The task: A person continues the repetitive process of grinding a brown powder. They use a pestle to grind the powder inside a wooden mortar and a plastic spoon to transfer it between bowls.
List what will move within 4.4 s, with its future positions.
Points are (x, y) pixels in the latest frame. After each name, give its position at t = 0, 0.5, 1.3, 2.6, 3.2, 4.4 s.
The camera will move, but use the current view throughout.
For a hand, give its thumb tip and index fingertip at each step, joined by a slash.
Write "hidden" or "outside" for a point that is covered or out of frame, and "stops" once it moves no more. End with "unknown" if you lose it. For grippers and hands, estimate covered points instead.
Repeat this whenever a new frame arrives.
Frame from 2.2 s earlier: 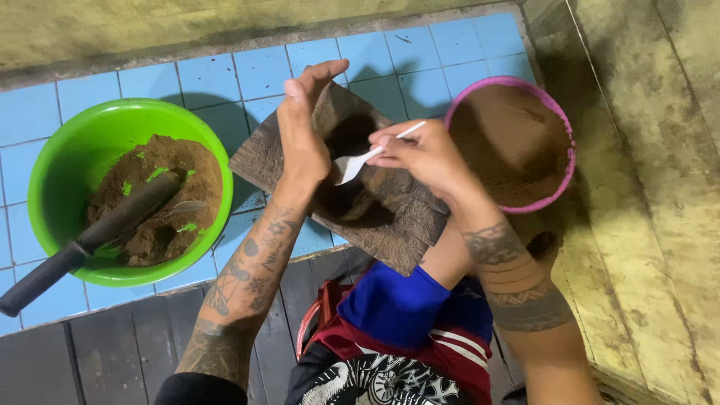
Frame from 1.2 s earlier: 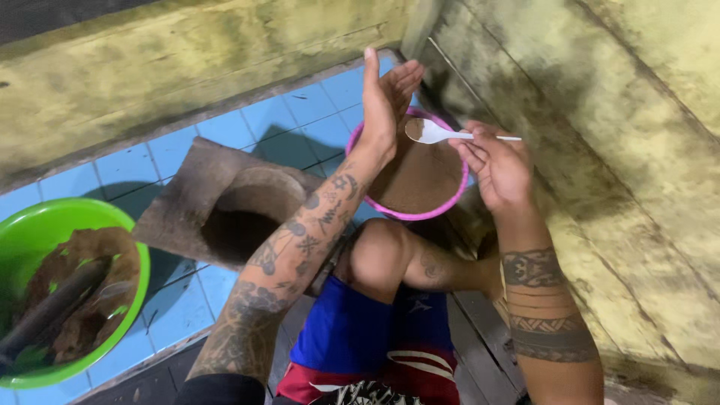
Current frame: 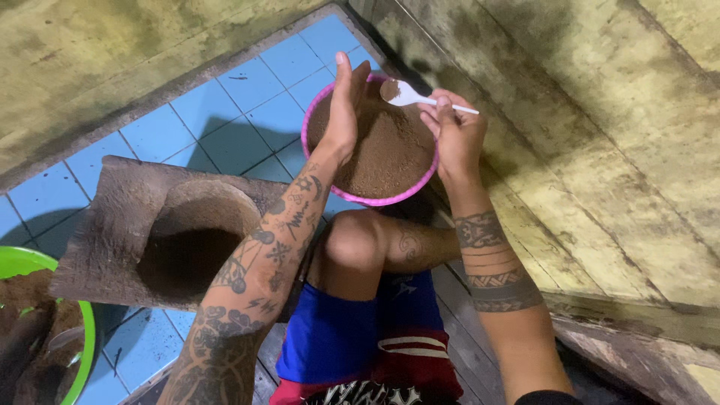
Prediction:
white plastic spoon: (425, 100) (435, 110) (206, 205) (188, 247) (205, 243) (235, 216)
left hand: (336, 58)/(366, 62) (345, 59)/(375, 61) (89, 149)/(145, 126) (20, 167)/(109, 129) (12, 162)/(106, 123) (63, 159)/(126, 124)
right hand: (441, 97)/(435, 92) (452, 107)/(444, 99) (201, 203)/(197, 202) (190, 253)/(187, 262) (225, 231)/(211, 253) (230, 206)/(241, 217)

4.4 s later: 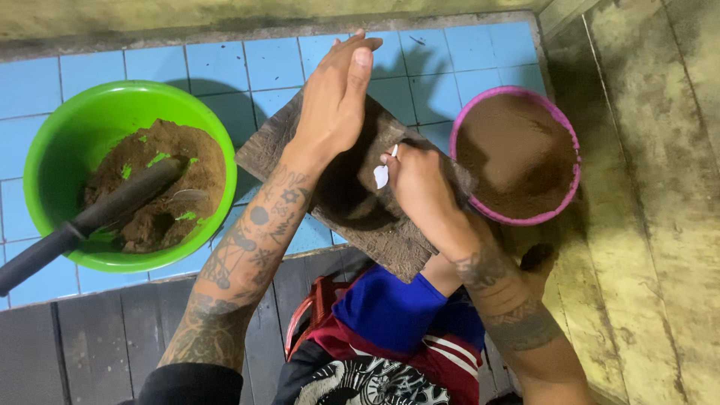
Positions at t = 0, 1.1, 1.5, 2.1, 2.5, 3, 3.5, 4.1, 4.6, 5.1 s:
white plastic spoon: (387, 165) (460, 139) (586, 125) (667, 159) (616, 151) (608, 147) (605, 146) (637, 155) (493, 122) (358, 157)
left hand: (362, 55)/(383, 45) (366, 57)/(407, 62) (494, 35)/(545, 55) (585, 77)/(580, 91) (602, 85)/(590, 88) (595, 79)/(586, 91) (587, 77)/(582, 90) (587, 63)/(594, 89) (409, 58)/(434, 80) (312, 82)/(344, 101)
right hand: (389, 155)/(391, 169) (494, 122)/(478, 126) (636, 117)/(613, 114) (701, 161)/(686, 157) (644, 154)/(630, 150) (631, 151)/(620, 144) (623, 149)/(615, 142) (660, 159)/(655, 160) (508, 119)/(506, 113) (362, 149)/(349, 156)

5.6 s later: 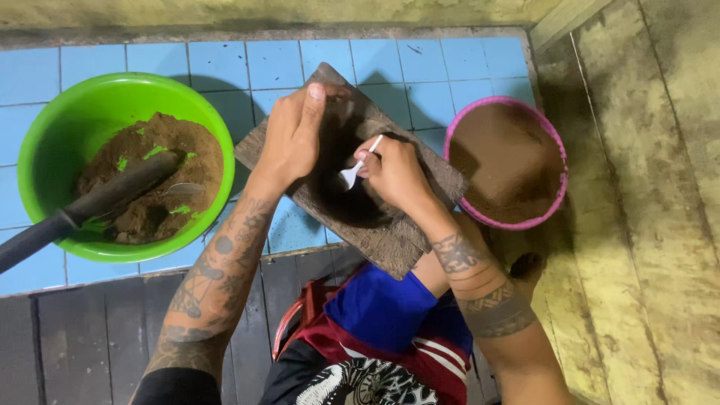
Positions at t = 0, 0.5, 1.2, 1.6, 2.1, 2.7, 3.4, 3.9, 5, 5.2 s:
white plastic spoon: (359, 164) (388, 153) (507, 144) (621, 154) (620, 169) (597, 163) (591, 163) (597, 166) (375, 149) (343, 145)
left hand: (312, 79)/(348, 92) (303, 75)/(344, 84) (465, 0)/(513, 18) (542, 22)/(592, 37) (577, 86)/(574, 95) (598, 98)/(573, 93) (605, 97)/(601, 105) (596, 96)/(596, 108) (326, 87)/(361, 90) (316, 83)/(345, 76)
right hand: (363, 151)/(356, 155) (408, 135)/(396, 139) (532, 134)/(520, 133) (657, 156)/(641, 149) (649, 176)/(639, 170) (618, 168)/(607, 160) (604, 167)/(596, 159) (617, 176)/(605, 165) (385, 148)/(373, 139) (336, 150)/(338, 156)

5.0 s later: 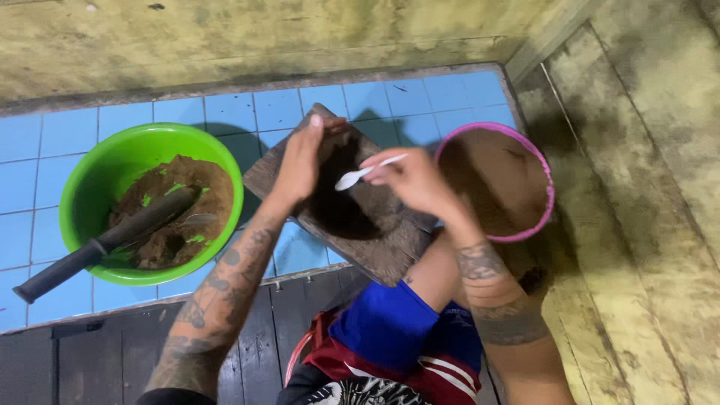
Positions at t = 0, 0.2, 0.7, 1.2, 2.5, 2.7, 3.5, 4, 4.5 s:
white plastic spoon: (367, 171) (339, 170) (346, 179) (340, 188) (347, 187) (348, 181) (335, 179) (340, 191) (340, 189)
left hand: (318, 119)/(350, 121) (310, 116)/(336, 111) (298, 117)/(332, 115) (294, 119)/(334, 117) (295, 117)/(334, 117) (295, 117)/(335, 116) (297, 123)/(337, 123) (300, 120)/(339, 120) (303, 122)/(338, 123)
right hand: (375, 169)/(364, 163) (333, 175)/(335, 181) (334, 181)/(329, 190) (330, 192)/(327, 203) (344, 186)/(347, 197) (347, 178)/(350, 186) (336, 176)/(329, 182) (335, 189)/(331, 200) (340, 183)/(332, 189)

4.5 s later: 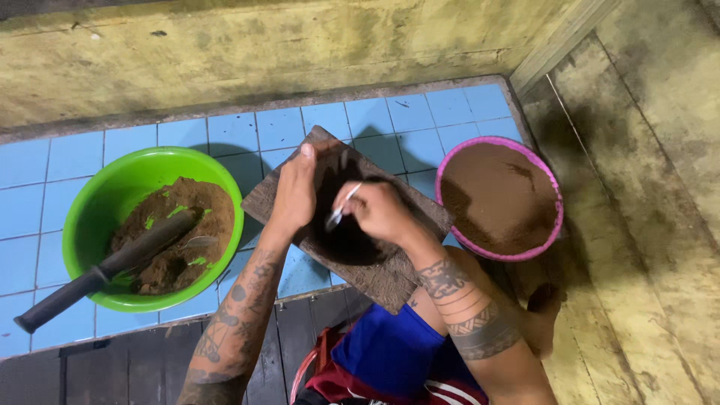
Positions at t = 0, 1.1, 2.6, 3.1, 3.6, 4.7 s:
white plastic spoon: (342, 207) (357, 196) (355, 201) (416, 177) (569, 172) (574, 182)
left hand: (303, 144)/(339, 142) (325, 141)/(349, 156) (274, 142)/(338, 137) (311, 123)/(354, 139) (521, 88)/(535, 121) (552, 138)/(540, 140)
right hand: (343, 201)/(335, 207) (355, 192)/(354, 200) (361, 183)/(356, 187) (432, 160)/(423, 163) (590, 169)/(584, 166) (583, 186)/(581, 178)

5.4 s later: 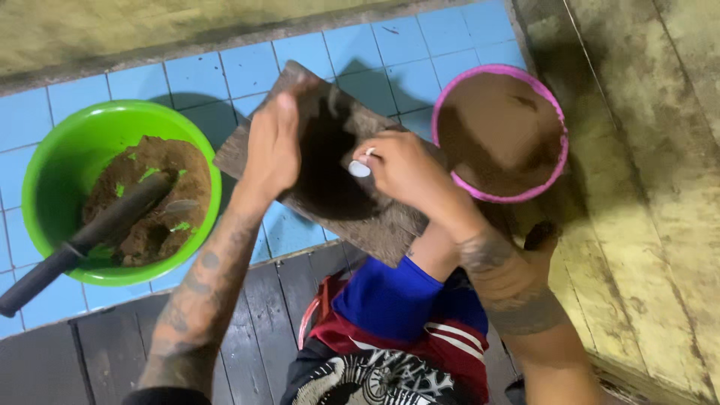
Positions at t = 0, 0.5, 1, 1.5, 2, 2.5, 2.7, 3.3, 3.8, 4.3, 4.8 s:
white plastic spoon: (363, 161) (357, 177) (345, 180) (351, 186) (352, 161) (350, 156) (350, 163) (361, 147) (483, 106) (584, 109) (551, 83)
left hand: (282, 97)/(315, 82) (273, 100)/(312, 82) (271, 102)/(312, 82) (266, 103)/(310, 86) (264, 106)/(311, 88) (258, 103)/(309, 88) (261, 106)/(306, 92) (249, 97)/(309, 86) (412, 14)/(467, 44) (562, 64)/(549, 63) (397, 53)/(444, 47)
right hand: (368, 158)/(356, 157) (362, 179)/(357, 181) (344, 188)/(330, 188) (362, 180)/(349, 180) (356, 159)/(348, 166) (346, 159)/(344, 165) (344, 153)/(345, 165) (366, 129)/(359, 135) (493, 96)/(488, 94) (596, 105)/(587, 106) (549, 81)/(560, 79)

